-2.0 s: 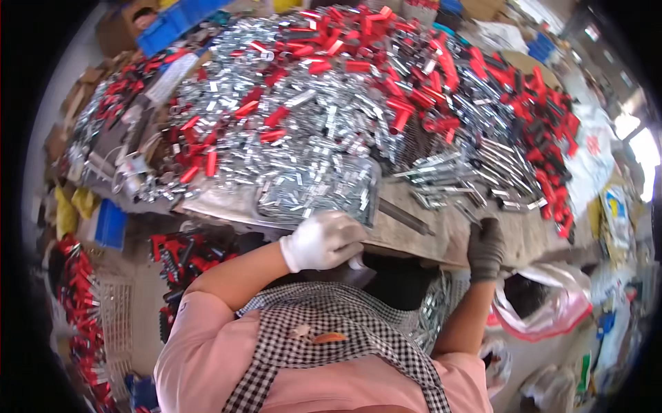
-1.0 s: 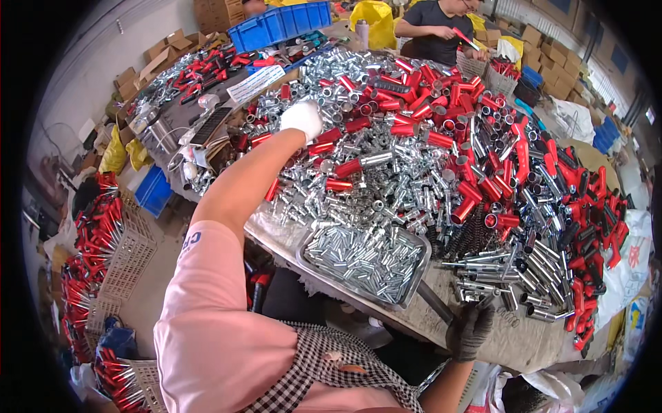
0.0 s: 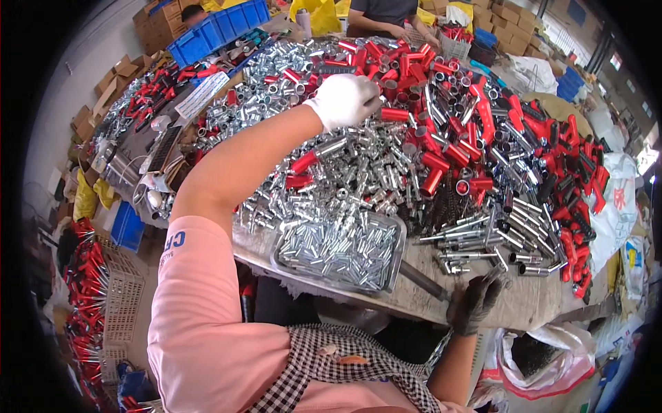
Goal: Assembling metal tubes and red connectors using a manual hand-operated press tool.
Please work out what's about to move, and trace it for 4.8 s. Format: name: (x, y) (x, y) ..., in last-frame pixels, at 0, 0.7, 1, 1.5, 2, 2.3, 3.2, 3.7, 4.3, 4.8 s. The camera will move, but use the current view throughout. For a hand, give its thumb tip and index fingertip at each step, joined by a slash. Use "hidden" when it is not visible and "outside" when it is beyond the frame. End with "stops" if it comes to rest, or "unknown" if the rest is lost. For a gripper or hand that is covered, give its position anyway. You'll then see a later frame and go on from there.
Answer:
grooved steel piston rod: (493, 276) (455, 270) (393, 293) (357, 332) (360, 316) (398, 318) (419, 323) (472, 315) (465, 313) (457, 327)
short shiny metal tube: (331, 148) (322, 140) (356, 291) (337, 330) (336, 306) hidden hidden hidden hidden hidden
slim steel piston rod: hidden hidden hidden hidden hidden hidden hidden hidden (477, 250) (463, 278)
left hand: (378, 106)/(371, 98) (332, 143)/(337, 123) (344, 296)/(366, 284) (334, 339)/(355, 318) (343, 319)/(339, 304) (357, 265)/(365, 245) (386, 317)/(400, 298) (512, 265)/(514, 248) (486, 237)/(491, 227) (483, 250)/(485, 232)
right hand: (464, 282)/(484, 270) (448, 282)/(456, 271) (395, 308)/(403, 293) (348, 350)/(358, 300) (359, 336)/(363, 315) (397, 341)/(402, 318) (419, 336)/(427, 322) (464, 334)/(466, 323) (459, 329)/(460, 320) (449, 344)/(453, 333)

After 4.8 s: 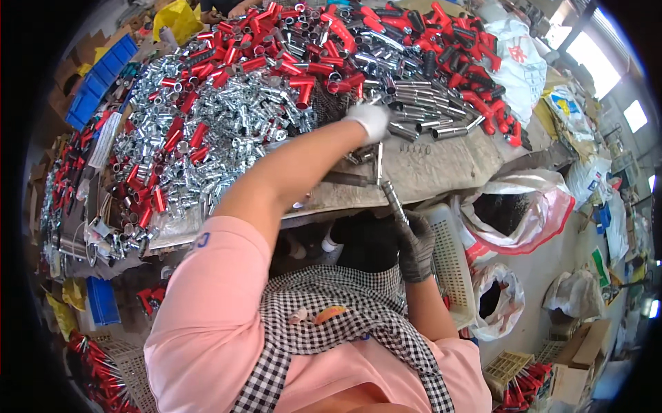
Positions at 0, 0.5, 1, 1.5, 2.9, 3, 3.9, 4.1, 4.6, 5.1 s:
grooved steel piston rod: (396, 204) (377, 180) (329, 222) (314, 247) hidden hidden hidden hidden hidden hidden
long slotted steel barrel: (374, 101) (287, 116) (253, 228) (267, 253) (302, 230) (303, 237) (293, 257) (286, 253) (292, 233) (272, 233)
left hand: (388, 134)/(383, 120) (278, 87)/(290, 95) (247, 247)/(248, 236) (253, 272)/(251, 246) (279, 212)/(278, 211) (288, 224)/(285, 223) (284, 266)/(282, 251) (282, 266)/(277, 247) (179, 186)/(159, 175) (146, 198)/(156, 174)
right hand: (398, 222)/(399, 213) (384, 196)/(379, 193) (339, 237)/(337, 222) (320, 261)/(319, 243) (313, 247)/(315, 221) (305, 257)/(306, 228) (305, 267)/(298, 240) (309, 261)/(294, 238) (311, 258)/(304, 235) (290, 257)/(287, 244)

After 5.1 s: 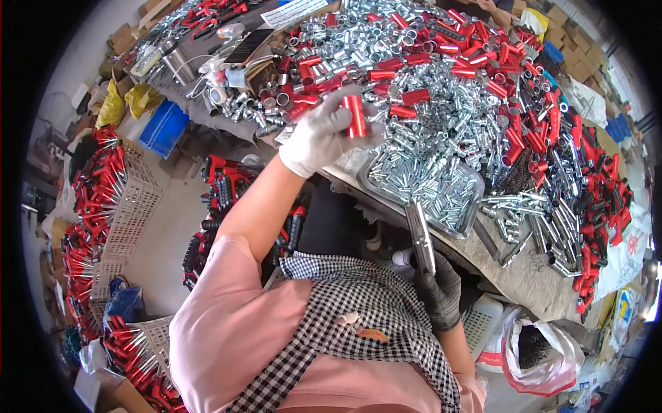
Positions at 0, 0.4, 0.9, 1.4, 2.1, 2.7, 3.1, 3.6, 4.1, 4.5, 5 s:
long slotted steel barrel: (421, 240) (408, 235) (404, 245) hidden hidden hidden hidden hidden hidden hidden hidden
red metal sleeve: (355, 117) (386, 177) (407, 214) (391, 237) (386, 227) (405, 238) (408, 235) (397, 227) (390, 242) (398, 211) (397, 202)
dark coil spring: hidden hidden hidden hidden hidden hidden hidden hidden (420, 243) (420, 206) (417, 198)
left hand: (344, 107)/(362, 92) (372, 171)/(398, 144) (409, 188)/(423, 196) (394, 258)/(403, 239) (392, 256)/(382, 248) (402, 265)/(396, 254) (402, 263)/(397, 253) (390, 248)/(385, 237) (390, 257)/(385, 243) (405, 225)/(397, 212) (410, 218)/(403, 200)
right hand: (426, 275)/(418, 255) (415, 276)/(407, 254) (405, 266)/(391, 251) (482, 217)/(488, 209) (509, 201)/(526, 196) (522, 170)/(534, 171) (542, 161)/(539, 155) (480, 199)/(477, 199) (407, 259)/(424, 205) (537, 192)/(541, 188) (545, 147)/(543, 133)

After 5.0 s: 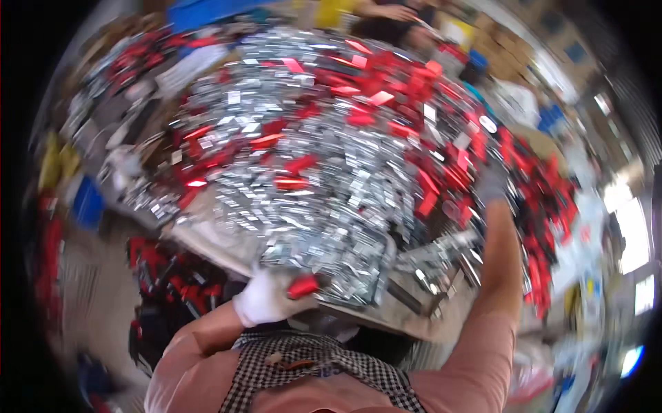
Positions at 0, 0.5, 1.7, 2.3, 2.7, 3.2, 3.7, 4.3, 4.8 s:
red metal sleeve: (302, 287) (336, 294) (339, 306) (328, 305) (334, 316) (293, 302) (316, 336) (314, 353) (315, 341)
dark coil spring: (323, 280) (366, 286) hidden hidden hidden (320, 311) (338, 341) (337, 347) (336, 352)
red pistol-grip handle: hidden hidden hidden hidden (388, 331) (365, 321) (371, 354) (350, 368) (364, 364)
left hand: (317, 304)/(309, 282) (332, 310)/(328, 295) (324, 326)/(333, 309) (315, 327)/(338, 304) (321, 332)/(336, 310) (279, 301)/(277, 290) (294, 339)/(290, 327) (295, 352)/(291, 341) (309, 353)/(294, 334)
right hand: (479, 177)/(476, 162) (507, 169)/(514, 157) (378, 303)/(364, 304) (358, 283)/(349, 289) (391, 311)/(373, 313) (358, 332)/(356, 299) (360, 370)/(355, 340) (343, 374)/(330, 353) (346, 378)/(345, 350)

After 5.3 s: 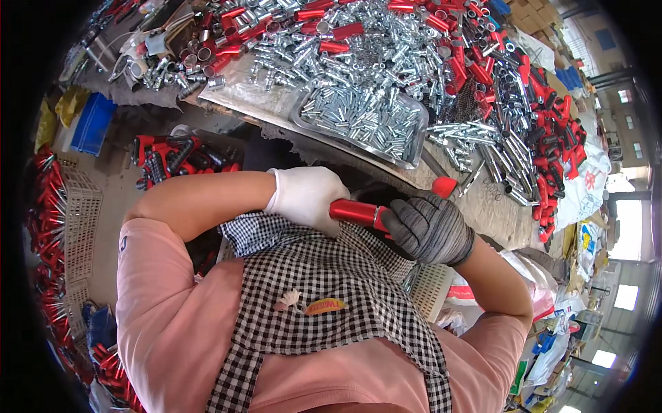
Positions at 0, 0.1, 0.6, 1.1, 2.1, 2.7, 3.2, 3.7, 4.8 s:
long slotted steel barrel: hidden hidden (322, 71) (315, 101) (306, 148) (277, 145) (293, 118) (315, 167) (321, 159)
red metal sleeve: (354, 212) (357, 205) (363, 161) (348, 194) (354, 186) (318, 176) (275, 166) hidden hidden
red pistol-grip handle: (412, 215) (406, 219) (385, 237) (394, 216) (385, 223) (350, 206) (278, 200) (257, 216) hidden
left hand: (336, 232)/(329, 216) (339, 221)/(332, 206) (355, 131)/(346, 120) (324, 207)/(325, 196) (332, 171)/(326, 162) (300, 160)/(301, 154) (296, 100)/(313, 120) (335, 172)/(347, 170) (329, 171)/(338, 155)
right hand: (401, 234)/(387, 211) (397, 234)/(386, 209) (405, 181)/(350, 179) (380, 227)/(377, 187) (377, 230)/(370, 203) (341, 215)/(345, 179) (310, 210)/(303, 179) (400, 87)/(403, 73) (330, 44)/(334, 28)

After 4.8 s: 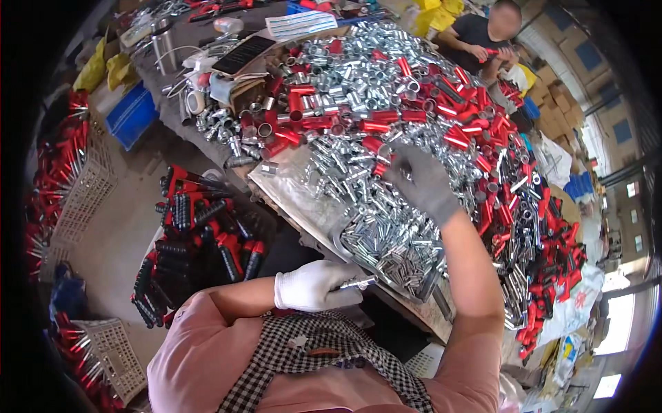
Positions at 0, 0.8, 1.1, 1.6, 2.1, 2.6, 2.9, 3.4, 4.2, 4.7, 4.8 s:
long slotted steel barrel: (352, 285) (353, 274) (370, 286) (366, 306) (370, 320) (375, 340) (372, 332) (372, 334) (366, 331) stops
silver metal nozzle fitting: (398, 165) (405, 163) (405, 278) (408, 298) (404, 314) (411, 339) (399, 330) (395, 334) (390, 334) (398, 337) (397, 337)
left hand: (357, 300)/(367, 285) (357, 294)/(364, 275) (365, 308)/(363, 294) (362, 320)/(357, 308) (366, 337)/(364, 320) (369, 355)/(369, 336) (368, 349)/(364, 328) (369, 351)/(367, 332) (366, 348)/(360, 330) stops
right hand: (389, 173)/(395, 152) (393, 172)/(392, 155) (381, 291)/(380, 271) (411, 276)/(417, 248) (418, 319)/(425, 284) (402, 336)/(412, 319) (402, 342)/(404, 322) (387, 348)/(404, 323) (388, 351)/(398, 326) (400, 348)/(411, 316) (408, 344)/(415, 313)

